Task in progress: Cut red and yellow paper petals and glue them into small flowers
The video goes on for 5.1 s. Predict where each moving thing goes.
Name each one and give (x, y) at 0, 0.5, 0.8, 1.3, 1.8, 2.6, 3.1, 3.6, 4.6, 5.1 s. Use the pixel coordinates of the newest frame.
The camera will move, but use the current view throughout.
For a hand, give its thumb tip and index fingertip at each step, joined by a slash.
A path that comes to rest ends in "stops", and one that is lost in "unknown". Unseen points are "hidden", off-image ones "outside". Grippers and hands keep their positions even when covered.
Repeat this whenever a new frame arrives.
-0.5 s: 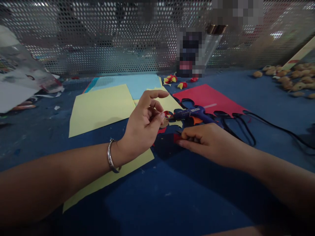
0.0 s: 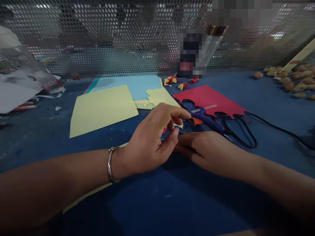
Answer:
narrow yellow paper sheet: (101, 186) (101, 186) (101, 186) (101, 186) (101, 186) (117, 173) (130, 167) (141, 168) (134, 166) (134, 166)
dark thread snips: hidden (184, 134) (184, 134) (184, 134) (184, 134) (197, 139) (198, 139) (189, 132) (183, 139) (183, 136)
left hand: (173, 133)/(188, 121) (163, 123)/(167, 111) (161, 124)/(165, 118) (149, 111)/(158, 105) (145, 142)/(137, 134) (154, 150)/(158, 142) (160, 138)/(158, 140) (175, 141)/(168, 149) (168, 139)/(165, 145) (168, 139)/(166, 145)
right hand: (179, 147)/(183, 154) (179, 146)/(190, 156) (185, 135)/(198, 144) unknown

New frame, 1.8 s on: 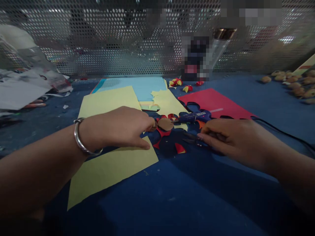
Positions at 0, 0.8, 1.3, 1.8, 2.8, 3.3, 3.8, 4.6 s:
narrow yellow paper sheet: (111, 168) (122, 175) (137, 171) (148, 175) (141, 174) (142, 174) (141, 173) (139, 177)
dark thread snips: (198, 142) (204, 142) (205, 144) (198, 140) (192, 147) (192, 145) stops
left hand: (149, 142)/(141, 134) (158, 151)/(163, 143) (166, 139)/(163, 141) (181, 142)/(172, 150) (173, 140)/(169, 146) (173, 140)/(171, 147) (174, 139)/(170, 147) (176, 143)/(168, 152)
right hand: (200, 135)/(207, 141) (204, 144)/(209, 147) (206, 147)/(212, 151) (196, 144)/(197, 145) (184, 152)/(175, 140) (186, 147)/(174, 139) (186, 146)/(175, 140) (185, 147)/(174, 142)

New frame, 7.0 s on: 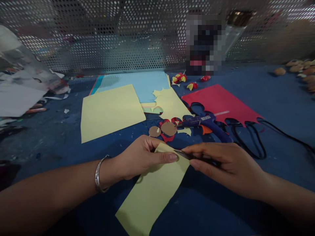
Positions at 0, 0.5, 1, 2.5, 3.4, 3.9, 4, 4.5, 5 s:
narrow yellow paper sheet: (151, 187) (152, 190) (152, 191) (155, 188) (155, 190) stops
left hand: (182, 161)/(176, 164) (184, 165)/(180, 165) (190, 164)/(184, 166) (183, 159)/(176, 166) (184, 166)/(176, 167) (185, 171)/(179, 169) (186, 172)/(180, 170) (186, 169)/(180, 172) (186, 171)/(178, 174)

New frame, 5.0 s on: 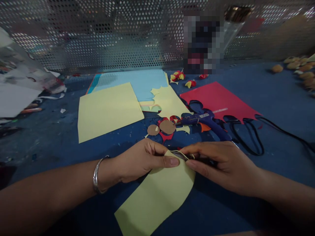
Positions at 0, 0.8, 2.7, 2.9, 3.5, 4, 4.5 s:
narrow yellow paper sheet: (154, 191) (155, 191) (157, 192) (146, 185) (119, 176) stops
dark thread snips: (196, 160) (196, 160) (194, 159) (193, 156) (190, 163) (185, 162) (190, 173)
thin yellow paper strip: (183, 154) (185, 154) (181, 154) (182, 155) (183, 159) (182, 157) (172, 151)
left hand: (185, 169)/(177, 172) (186, 167)/(175, 171) (189, 166)/(179, 172) (179, 164)/(161, 168) (174, 157)/(174, 152) (170, 147)/(171, 147) (163, 139)/(164, 135)
right hand: (187, 160)/(178, 156) (187, 161)/(178, 157) (184, 160)/(175, 156) (186, 157)/(176, 153) (183, 165)/(173, 157) (182, 168)/(174, 156) (183, 176)/(181, 168)

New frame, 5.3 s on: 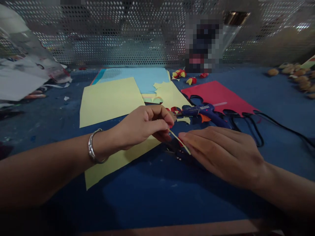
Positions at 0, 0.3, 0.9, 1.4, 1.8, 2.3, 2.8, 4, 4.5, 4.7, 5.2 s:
thin yellow paper strip: (180, 142) (181, 145) (181, 133) (179, 136) (180, 129) (179, 131) (179, 135) (178, 133) (178, 133) (181, 129) (181, 132)
left hand: (170, 128)/(171, 126) (172, 131)/(172, 128) (181, 135)/(176, 123) (183, 144)/(176, 121) (181, 139)/(173, 121) (178, 139)/(172, 122) (177, 141)/(175, 129) (181, 137)/(175, 133) (174, 130)/(173, 125) (170, 128)/(172, 125) (170, 141)/(173, 141)
right hand: (191, 146)/(179, 141) (190, 150)/(179, 150) (189, 142)/(183, 148) (183, 136)/(181, 139) (181, 133)/(180, 136) (181, 133)/(177, 132) (182, 131)/(183, 135) (179, 131)/(182, 137) (182, 136)/(179, 137) (184, 132)/(180, 132) (183, 142)/(183, 138)

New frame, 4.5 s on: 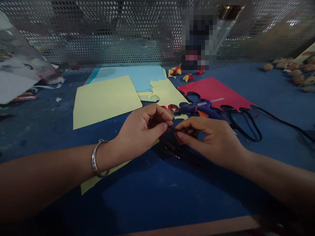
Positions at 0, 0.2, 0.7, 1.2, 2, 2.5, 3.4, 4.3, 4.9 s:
left hand: (171, 127)/(170, 122) (168, 126)/(169, 123) (168, 139)/(171, 140) (169, 135)/(168, 140) (185, 132)/(176, 139) (180, 131)/(175, 130) (182, 137)/(170, 131) (174, 134)/(173, 134) (170, 134)/(174, 127)
right hand: (180, 133)/(177, 135) (182, 129)/(178, 130) (182, 140)/(181, 136) (188, 134)/(183, 139) (188, 134)/(183, 138) (188, 131)/(185, 135) (187, 134)/(183, 137) (182, 137)/(181, 137) (185, 132)/(185, 137)

